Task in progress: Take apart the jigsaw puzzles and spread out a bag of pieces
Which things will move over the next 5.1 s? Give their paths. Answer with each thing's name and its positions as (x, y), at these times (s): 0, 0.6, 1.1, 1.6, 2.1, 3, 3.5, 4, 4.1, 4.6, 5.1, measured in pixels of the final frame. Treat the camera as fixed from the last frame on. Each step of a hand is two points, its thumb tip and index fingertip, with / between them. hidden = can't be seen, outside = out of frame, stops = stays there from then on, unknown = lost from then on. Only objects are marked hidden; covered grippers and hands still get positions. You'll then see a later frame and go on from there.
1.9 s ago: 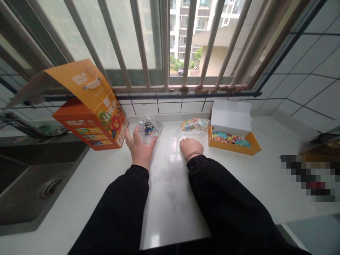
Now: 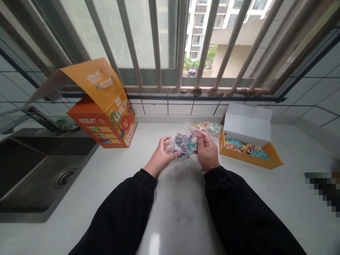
clear plastic bag: (184, 143) (179, 148) (182, 139) (180, 140) (183, 143) (215, 133) (201, 124) (151, 126) stops
left hand: (180, 153)/(170, 138) (174, 148)/(167, 141) (176, 148)/(163, 134) (170, 141)/(168, 140) (171, 140)/(170, 142) (179, 151)/(179, 150) (181, 153)/(180, 153) (180, 153)/(180, 151) (178, 152)/(178, 149) (177, 159)/(178, 152) (176, 152)/(175, 151)
right hand: (199, 136)/(196, 130) (187, 144)/(189, 147) (198, 137)/(192, 138) unknown

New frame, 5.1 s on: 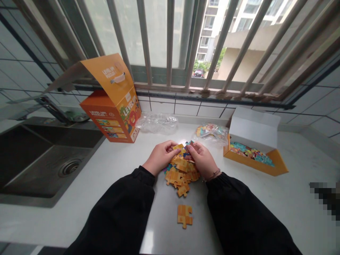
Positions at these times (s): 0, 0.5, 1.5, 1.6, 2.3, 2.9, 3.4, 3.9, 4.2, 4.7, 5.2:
teal puzzle piece: hidden (186, 146) (181, 147) (180, 147) (171, 138) (180, 143) (167, 135) (155, 142) stops
teal and navy puzzle piece: hidden hidden hidden hidden (172, 148) (169, 147) (167, 146) (154, 152) stops
left hand: (181, 150)/(180, 149) (175, 142)/(172, 142) (183, 152)/(180, 147) (184, 153)/(180, 151) (173, 143)/(171, 141) (181, 148)/(178, 146) (168, 140)/(166, 138) (157, 144)/(152, 143) (150, 147)/(142, 145) (182, 159)/(180, 150) (180, 153)/(179, 154)
right hand: (187, 146)/(188, 148) (192, 142)/(195, 142) (187, 146)/(189, 145) (188, 146)/(189, 144) (201, 138)/(203, 136) (188, 148)/(187, 143) (186, 151)/(185, 143) (179, 172)/(179, 154) (183, 160)/(185, 155) (188, 148)/(191, 148) (185, 151)/(184, 149)

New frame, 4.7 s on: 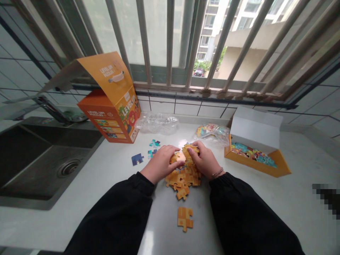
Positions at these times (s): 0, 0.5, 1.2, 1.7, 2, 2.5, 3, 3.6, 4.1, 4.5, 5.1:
left hand: (182, 160)/(180, 151) (181, 154)/(179, 155) (166, 150)/(172, 148) (180, 151)/(177, 146) (181, 151)/(175, 150) (180, 150)/(176, 151) (143, 143)/(141, 140) (173, 153)/(175, 152) (176, 157)/(180, 151) (174, 159)/(173, 154) (173, 158)/(171, 156)
right hand: (189, 149)/(192, 149) (185, 152)/(185, 149) (190, 148)/(189, 145) (188, 153)/(181, 154) (180, 158)/(183, 146) (187, 148)/(187, 153) (196, 141)/(195, 144) (190, 144)/(191, 146) (199, 141)/(197, 145) (204, 146)/(205, 141) (185, 166)/(186, 157)

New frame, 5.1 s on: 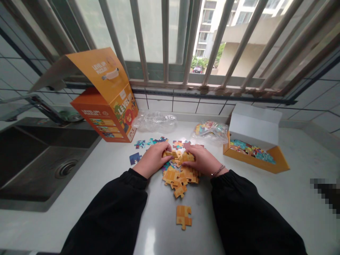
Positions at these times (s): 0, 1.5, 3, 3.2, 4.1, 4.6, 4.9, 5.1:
blue puzzle piece with red patch: hidden hidden hidden (138, 211) (102, 209) (105, 204) (106, 201) (105, 196)
lilac puzzle piece: hidden hidden (160, 186) (160, 186) (141, 187) (147, 185) stops
left hand: (172, 156)/(170, 154) (173, 152)/(171, 153) (155, 207)/(156, 203) (144, 204)/(146, 199) (145, 201)/(147, 193) (123, 204)/(121, 194) (108, 205)/(101, 197) (111, 198)/(107, 194)
right hand: (183, 165)/(184, 155) (217, 160)/(211, 156) (198, 175)/(197, 165) (197, 177)/(196, 165) (177, 198)/(176, 181) (185, 187)/(185, 180) (191, 182)/(191, 176) (205, 178)/(201, 173)

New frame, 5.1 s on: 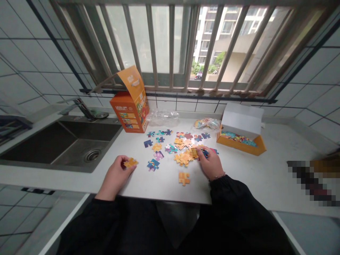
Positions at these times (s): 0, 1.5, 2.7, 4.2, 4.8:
orange-backed green and purple puzzle piece: (184, 178) (182, 177) hidden (185, 169) (183, 179)
blue puzzle piece with red patch: (130, 163) (138, 162) stops
left hand: (134, 165)/(130, 163) (171, 178)/(174, 172) (179, 158)/(182, 153) (171, 154)/(177, 151) (171, 153)/(172, 152)
right hand: (198, 150)/(196, 150) (182, 184)/(183, 178) (185, 155)/(186, 157) (183, 162)/(190, 165) (188, 156)/(188, 160)

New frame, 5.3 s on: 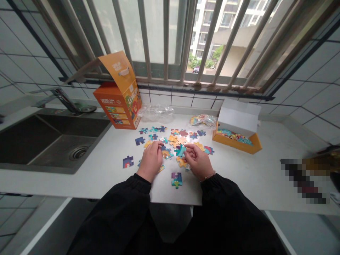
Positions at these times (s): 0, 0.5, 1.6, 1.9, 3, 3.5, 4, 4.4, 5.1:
turquoise puzzle piece: (180, 150) hidden (227, 164) stops
blue puzzle piece with orange figure: hidden (164, 163) (164, 182) (164, 177) stops
left hand: (159, 149)/(163, 147) (160, 157)/(164, 159) (172, 162)/(172, 162) (173, 144)/(172, 147) (178, 146)/(173, 145) (165, 134)/(162, 135) (175, 143)/(169, 141) (175, 141)/(174, 144) (184, 174)/(183, 170)

